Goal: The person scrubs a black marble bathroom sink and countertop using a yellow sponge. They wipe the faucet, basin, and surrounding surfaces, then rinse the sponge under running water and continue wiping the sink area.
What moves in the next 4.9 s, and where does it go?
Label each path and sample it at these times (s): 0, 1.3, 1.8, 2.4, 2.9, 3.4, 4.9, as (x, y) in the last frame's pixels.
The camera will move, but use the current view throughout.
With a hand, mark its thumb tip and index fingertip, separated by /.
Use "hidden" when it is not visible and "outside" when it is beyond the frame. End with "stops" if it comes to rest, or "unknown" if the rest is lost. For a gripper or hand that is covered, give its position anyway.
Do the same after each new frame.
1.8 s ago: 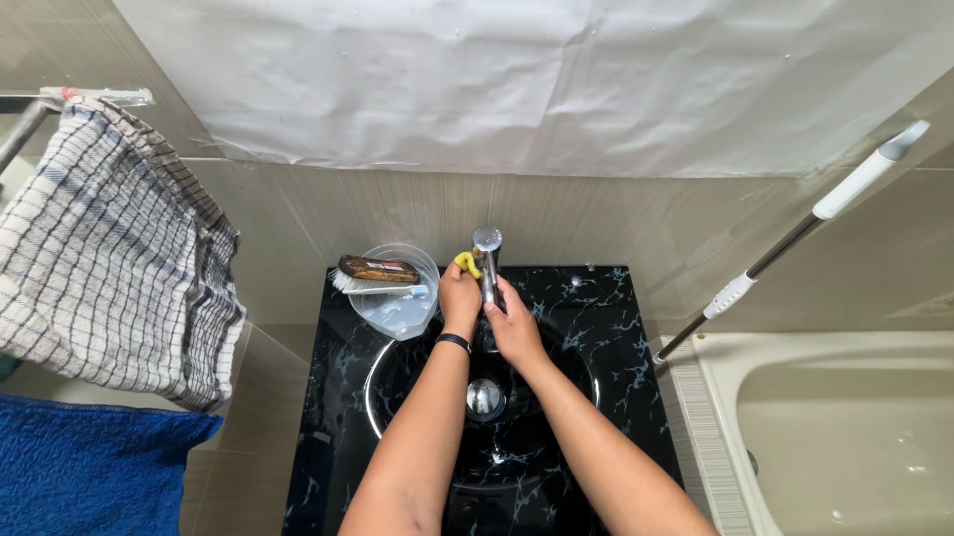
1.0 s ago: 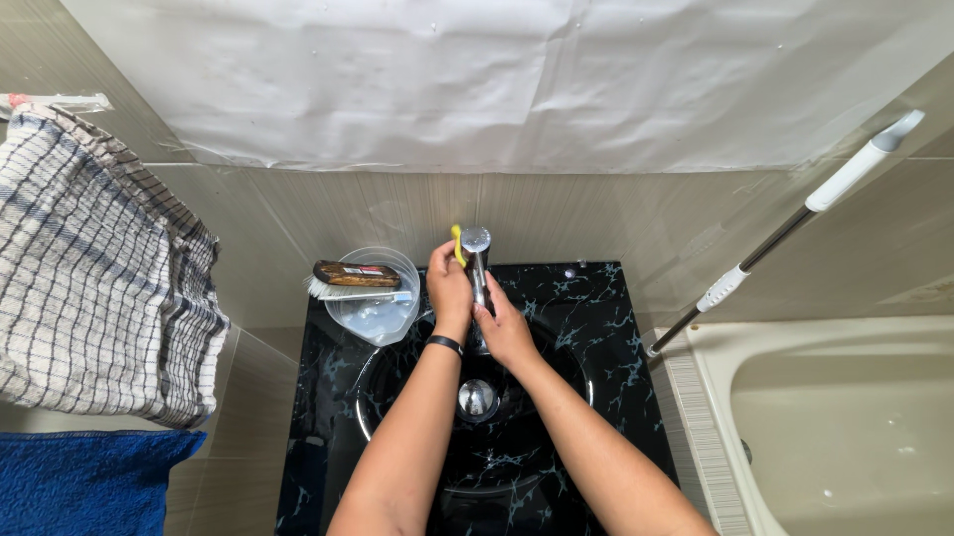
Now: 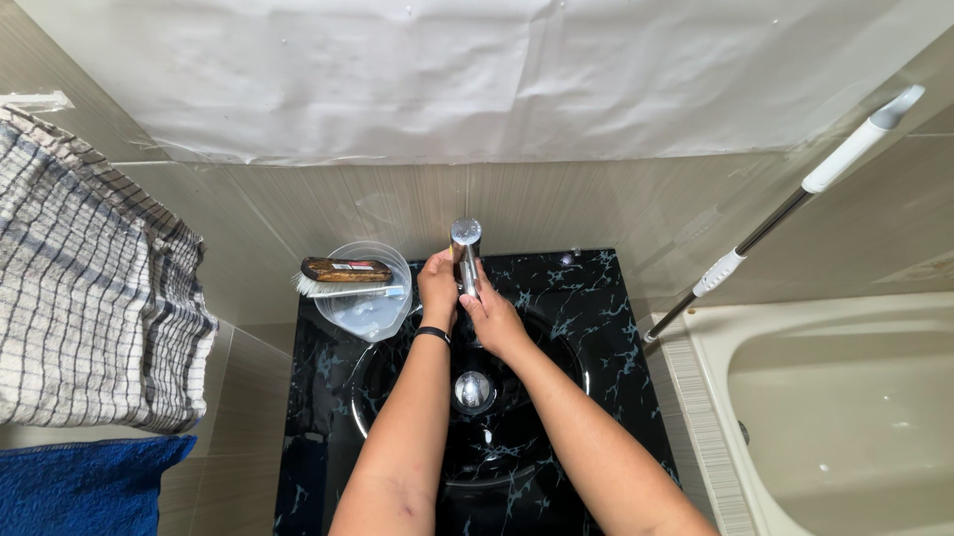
yellow sponge: (453, 253) (536, 281) (534, 272) (560, 299) (588, 305) (613, 287) (581, 289)
left hand: (448, 256)/(458, 251) (498, 324)/(492, 310) (498, 330)/(487, 291) (517, 340)/(521, 298) (553, 348)/(560, 307) (567, 346)/(573, 297) (566, 342)/(556, 283)
right hand: (465, 297)/(478, 258) (548, 306)/(542, 278) (544, 300)/(528, 278) (576, 331)/(556, 305) (594, 335)/(579, 310) (618, 318)/(604, 293) (597, 313)/(576, 294)

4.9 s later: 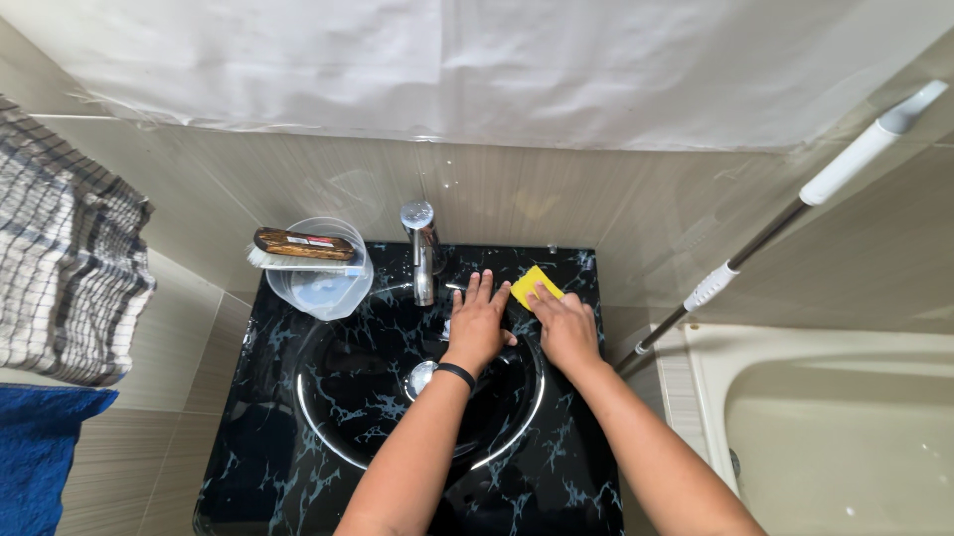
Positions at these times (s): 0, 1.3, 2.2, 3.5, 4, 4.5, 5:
yellow sponge: (535, 289) (563, 312) (572, 378) (582, 455) (563, 494) (541, 514) outside
left hand: (511, 344)/(506, 280) (556, 370)/(535, 316) (553, 457)/(542, 384) outside/(496, 459) outside/(474, 467) outside/(466, 471) outside/(469, 475)
right hand: (549, 316)/(529, 294) (576, 347)/(556, 321) (587, 419)/(564, 386) (577, 503)/(567, 460) (541, 529)/(552, 491) outside/(531, 514) outside

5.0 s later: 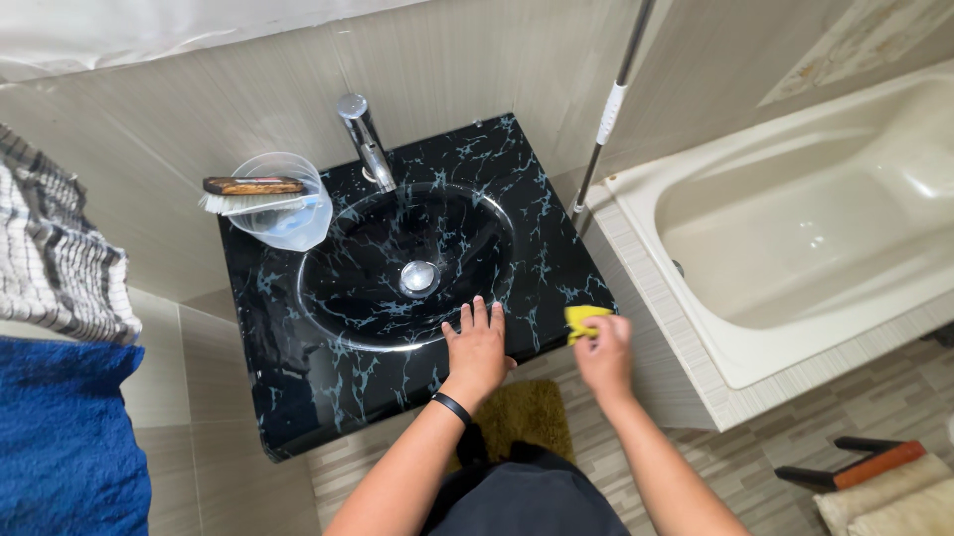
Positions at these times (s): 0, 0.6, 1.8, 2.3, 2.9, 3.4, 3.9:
yellow sponge: (586, 320) (612, 330) (529, 299) (472, 316) (449, 338) (399, 354) (354, 343)
left hand: (511, 367)/(494, 302) (519, 361)/(514, 309) (427, 379)/(425, 345) (412, 402)/(391, 354) (404, 403)/(382, 355) (390, 406)/(359, 359) (345, 417)/(316, 381)
right hand: (585, 338)/(588, 322) (602, 335)/(606, 327) (525, 317)/(516, 294) (482, 337)/(467, 315) (464, 363)/(445, 337) (416, 386)/(391, 356) (374, 369)/(348, 342)

